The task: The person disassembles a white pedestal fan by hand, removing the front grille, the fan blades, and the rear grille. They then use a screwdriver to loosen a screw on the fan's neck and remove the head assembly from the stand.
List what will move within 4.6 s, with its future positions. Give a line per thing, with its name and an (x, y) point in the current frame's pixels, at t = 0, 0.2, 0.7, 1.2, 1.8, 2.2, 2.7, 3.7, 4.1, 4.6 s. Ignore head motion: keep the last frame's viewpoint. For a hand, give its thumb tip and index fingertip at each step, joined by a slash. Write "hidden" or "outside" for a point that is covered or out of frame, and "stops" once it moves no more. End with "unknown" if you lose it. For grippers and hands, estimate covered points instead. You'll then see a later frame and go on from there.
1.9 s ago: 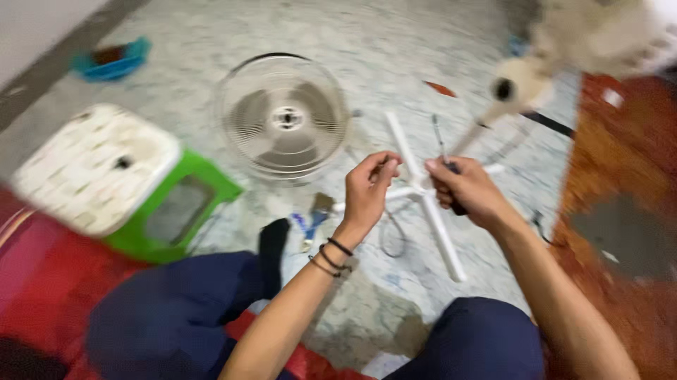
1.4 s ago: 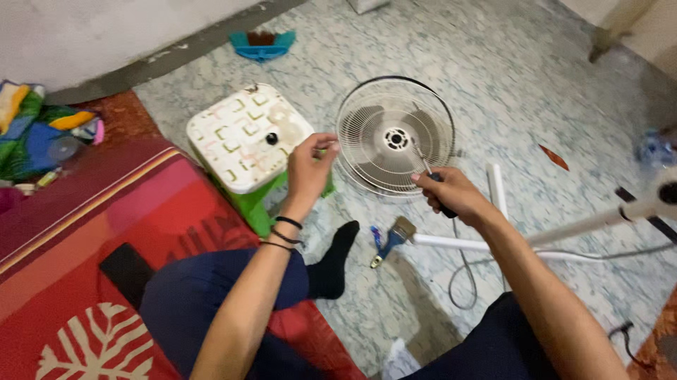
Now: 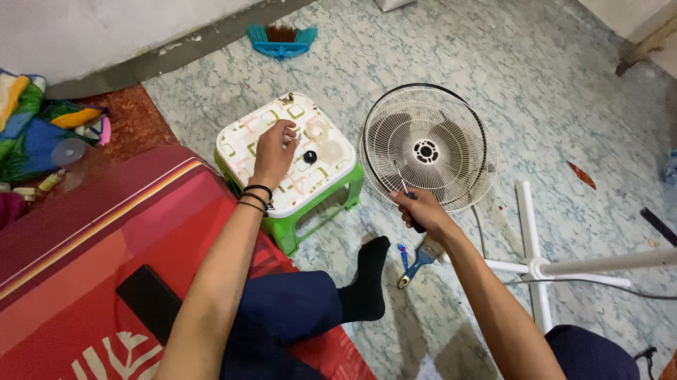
black-handled screwdriver: (409, 198) (425, 203) (484, 294) outside outside outside stops
left hand: (296, 141)/(293, 127) (290, 133)/(281, 112) (483, 274)/(481, 269) (530, 369)/(525, 368) (610, 339)/(601, 319) outside outside outside outside outside
right hand: (391, 192)/(402, 206) (408, 195)/(418, 209) (479, 287)/(473, 297) outside outside outside outside outside outside outside

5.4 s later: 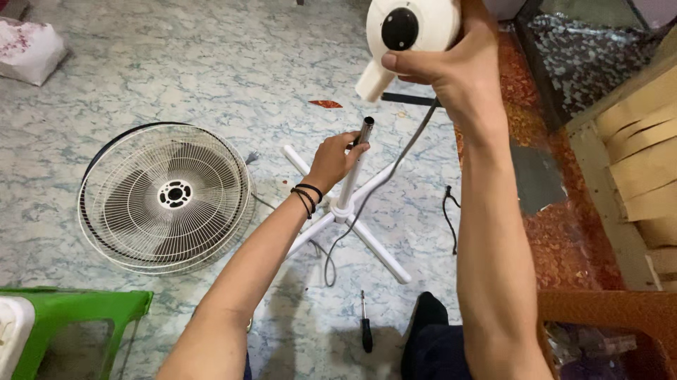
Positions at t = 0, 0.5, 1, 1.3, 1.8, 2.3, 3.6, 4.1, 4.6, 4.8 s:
white fan motor head: (418, 16) (564, 7) (576, 11) (550, 15) (548, 4) (548, 4) (351, 163) (362, 264) (350, 304) (328, 310)
left hand: (367, 146)/(362, 138) (368, 145)/(366, 136) (367, 146)/(366, 138) (367, 146)/(368, 138) (368, 146)/(371, 137) (368, 141)/(366, 121) (296, 172)/(354, 184) (355, 325)/(364, 286) (363, 355)/(362, 327) (341, 355)/(339, 326)
right hand: (394, 64)/(425, 6) (452, 60)/(508, 23) (464, 64)/(511, 17) (443, 73)/(494, 32) (432, 80)/(481, 43) (428, 97)/(470, 46) (320, 321)/(321, 250) outside/(327, 332) outside/(364, 351) (396, 341)/(387, 332)

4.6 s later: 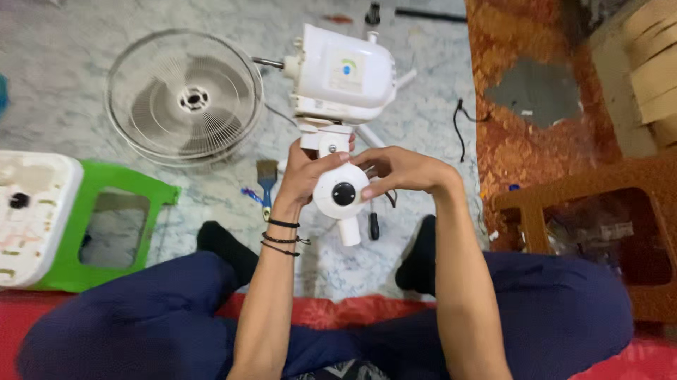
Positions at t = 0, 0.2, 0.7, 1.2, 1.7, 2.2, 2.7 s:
black-handled screwdriver: (373, 220) (373, 220) (373, 220) (373, 220) (373, 220) (345, 190) (361, 189)
white fan motor head: (336, 114) (319, 131) (314, 160) (319, 163) stops
left hand: (347, 158)/(347, 141) (330, 171)/(330, 152) (326, 187)/(321, 171) stops
right hand: (368, 198)/(351, 169) (383, 177)/(376, 175) (389, 211)/(393, 210) (379, 222)/(383, 216) (365, 218)/(371, 210) (343, 199)/(349, 185) (355, 195)/(361, 185)

